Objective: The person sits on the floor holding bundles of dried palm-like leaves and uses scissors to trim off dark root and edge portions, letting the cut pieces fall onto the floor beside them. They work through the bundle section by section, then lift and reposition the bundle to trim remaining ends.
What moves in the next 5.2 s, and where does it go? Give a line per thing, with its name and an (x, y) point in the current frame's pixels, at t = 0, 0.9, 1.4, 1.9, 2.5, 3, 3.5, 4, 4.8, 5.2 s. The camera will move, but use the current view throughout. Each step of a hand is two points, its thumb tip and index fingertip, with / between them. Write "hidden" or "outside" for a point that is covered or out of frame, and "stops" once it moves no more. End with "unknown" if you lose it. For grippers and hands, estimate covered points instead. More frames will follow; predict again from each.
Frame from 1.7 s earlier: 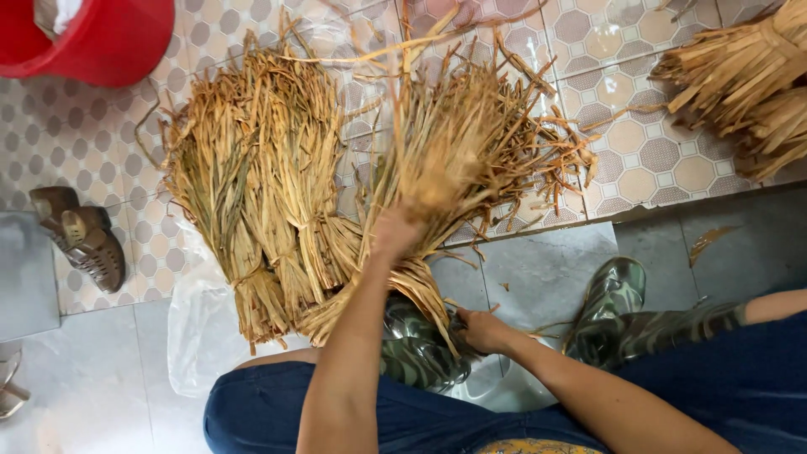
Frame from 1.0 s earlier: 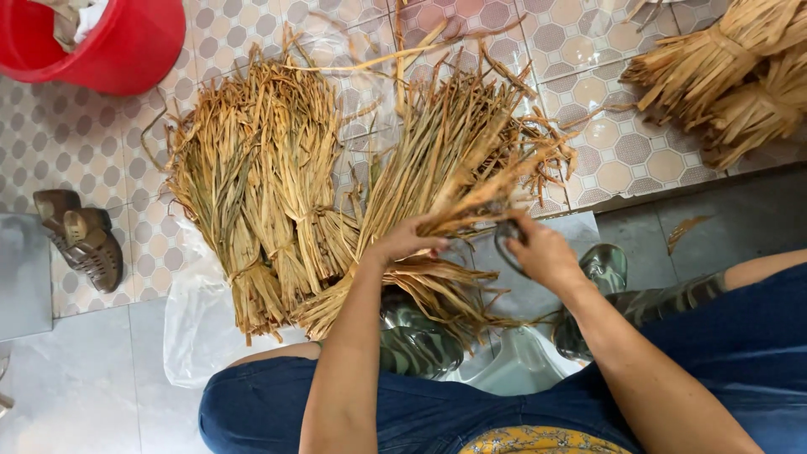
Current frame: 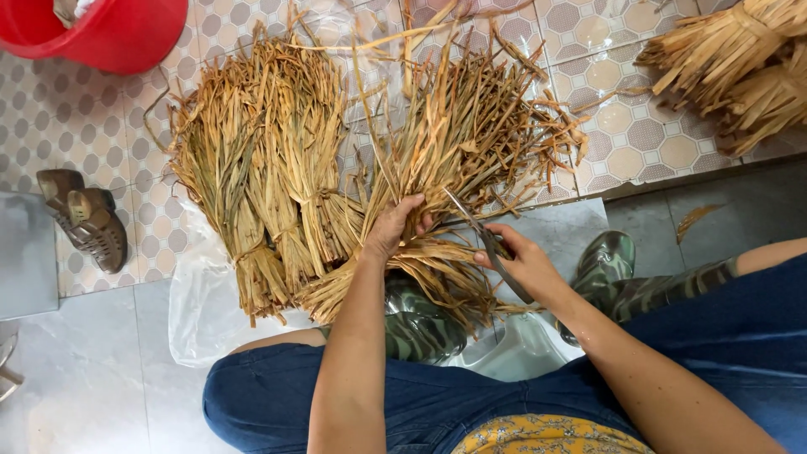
metal scissors: (485, 240) (529, 226) (487, 257) (493, 251) (477, 242) (489, 243) (484, 247) (503, 238) (502, 229) (535, 197)
left hand: (421, 195)/(425, 208) (428, 202)/(427, 202) (427, 202)/(425, 196) (424, 204)/(425, 204) (433, 209)/(430, 203) (417, 196)/(419, 188) (425, 199)/(420, 192) (444, 190)/(441, 193) (415, 181)/(416, 181) (414, 182)/(416, 180)
right hand: (477, 258)/(485, 232) (515, 226)/(515, 215) (477, 266)/(476, 250) (474, 258)/(474, 244) (475, 261)/(482, 228) (482, 255)/(485, 230) (473, 260)/(479, 237) (493, 240)/(488, 234) (499, 218)/(483, 219) (511, 208)/(532, 180)

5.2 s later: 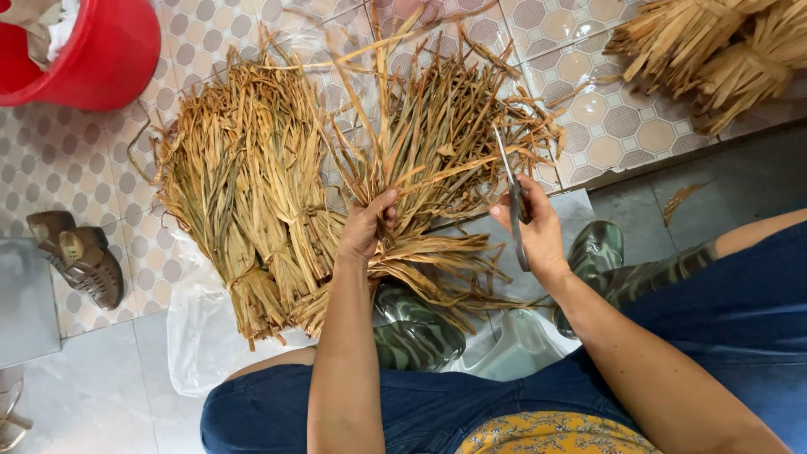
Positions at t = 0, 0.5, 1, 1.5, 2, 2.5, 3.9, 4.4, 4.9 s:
metal scissors: (514, 197) (519, 191) (490, 231) (475, 237) (468, 234) (473, 240) (476, 232) (508, 218) (531, 214)
left hand: (394, 192)/(397, 190) (397, 194)/(399, 191) (408, 194)/(411, 193) (413, 193)/(425, 195) (414, 191)/(419, 191) (420, 194)/(414, 179) (425, 199)/(429, 212) (420, 198)/(425, 202) (446, 215)/(446, 204)
right hand: (492, 210)/(511, 180) (494, 209)/(526, 176) (478, 245)/(483, 215) (459, 251)/(464, 228) (459, 256)/(469, 221) (462, 254)/(465, 226) (466, 252)/(473, 223) (491, 222)/(505, 204) (506, 216)/(522, 201)

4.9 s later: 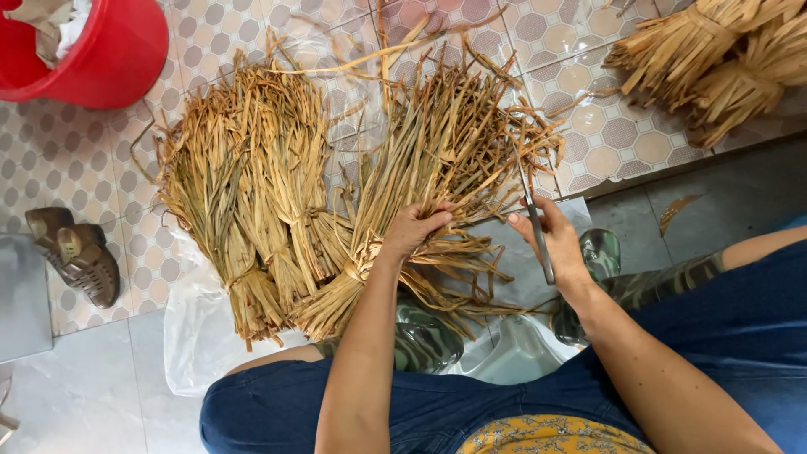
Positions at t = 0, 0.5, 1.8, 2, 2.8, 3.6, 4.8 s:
metal scissors: (533, 217) (551, 212) (517, 232) (537, 212) (504, 226) (519, 233) (475, 282)
left hand: (449, 216)/(449, 206) (451, 219)/(450, 207) (458, 228)/(460, 218) (459, 230)/(464, 218) (476, 273)/(468, 266) (424, 258)/(390, 226) (413, 242)/(402, 236)
right hand: (509, 218)/(524, 204) (524, 219)/(530, 209) (495, 243)/(502, 228) (515, 220)/(523, 205) (499, 235)/(509, 206) (523, 233)/(523, 223) (465, 293)/(468, 275)

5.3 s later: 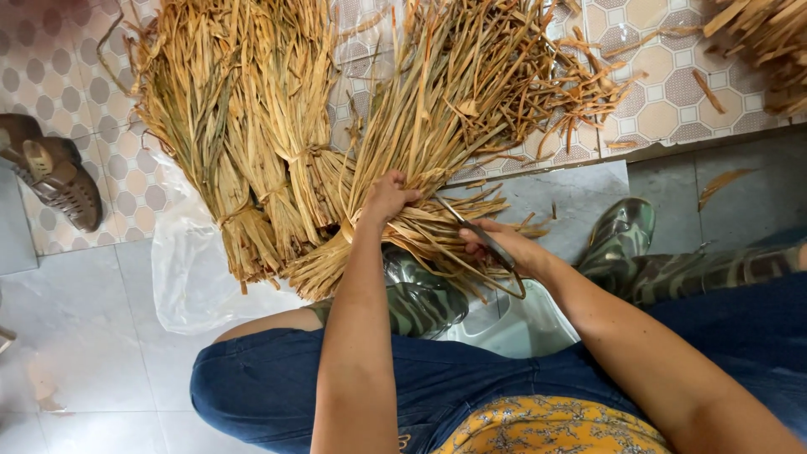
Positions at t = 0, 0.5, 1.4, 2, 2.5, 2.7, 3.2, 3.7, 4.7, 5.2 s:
tied bundle of dried leaves: (400, 170) (405, 172) (405, 171) (404, 172) (407, 182) (404, 188) (396, 176) (410, 173) (402, 199) (400, 193)
metal scissors: (479, 236) (474, 228) (543, 203) (525, 213) (501, 201) (514, 200) (535, 128) (554, 169) (495, 227) (497, 230)
left hand: (422, 194)/(405, 178) (428, 195)/(412, 184) (434, 173)/(435, 179) (450, 187)/(449, 194) (448, 198)/(420, 178) (431, 205)/(420, 178) (403, 187)/(395, 166) (436, 175)/(418, 172) (424, 180)/(429, 181) (412, 171)/(417, 172)
right hand: (463, 231)/(461, 229) (461, 228)/(457, 227) (521, 190)/(523, 201) (504, 199)/(502, 203) (501, 203)/(498, 195) (511, 203)/(507, 194) (534, 129)/(529, 118) (548, 160)/(546, 154) (490, 237)/(487, 211) (490, 247)/(494, 215)

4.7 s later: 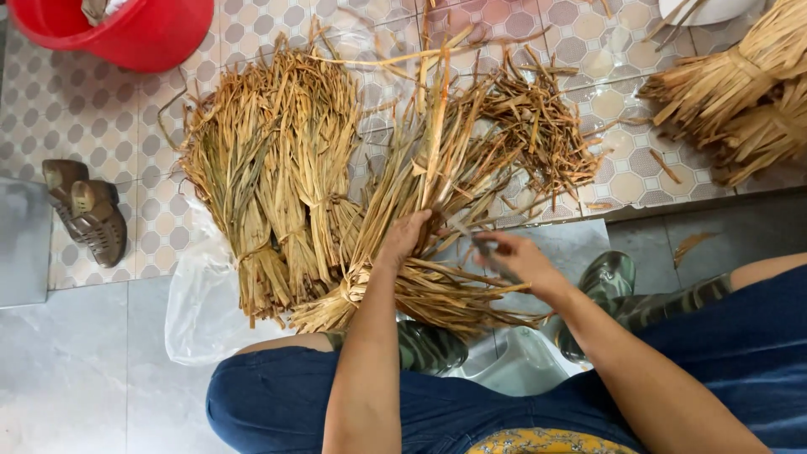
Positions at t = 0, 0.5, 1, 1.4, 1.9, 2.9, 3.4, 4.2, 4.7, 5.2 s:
metal scissors: (485, 250) (487, 250) (464, 252) (463, 251) (473, 243) (501, 230) (497, 226) (491, 227) (514, 228) (535, 226)
left hand: (427, 209)/(430, 216) (416, 204)/(420, 208) (423, 210)/(421, 208) (425, 211)/(419, 207) (426, 209)/(426, 205) (425, 212)/(425, 213) (429, 215)/(424, 210) (436, 220)/(432, 207) stops
right hand: (481, 256)/(479, 237) (481, 263)/(484, 239) (459, 268)/(469, 242) (458, 270)/(466, 242) (465, 253)/(471, 231) (485, 233)/(496, 213) (481, 240)/(496, 220) (479, 245)/(494, 219) (496, 232)/(507, 219) (512, 222)/(527, 206)

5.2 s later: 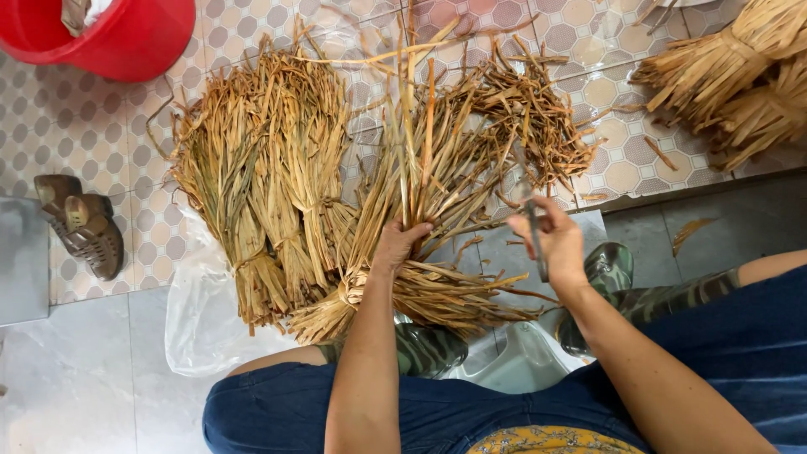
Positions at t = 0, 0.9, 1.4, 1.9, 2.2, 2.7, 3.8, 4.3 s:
metal scissors: (533, 224) (497, 234) (519, 220) (518, 221) (536, 210) (552, 204) (553, 187) (586, 167)
left hand: (431, 227)/(428, 217) (427, 214)/(421, 238) (419, 217)/(421, 221) (423, 220)/(430, 227) (424, 221)/(429, 233) (435, 227)/(433, 240) (463, 247)/(453, 254) (441, 223)/(450, 220)
right hand: (509, 222)/(524, 204) (483, 237)/(488, 223) (508, 222)/(510, 214) (502, 223)/(501, 221) (522, 210)/(525, 204) (529, 209)/(536, 203) (538, 199)/(533, 184) (560, 178)/(560, 171)

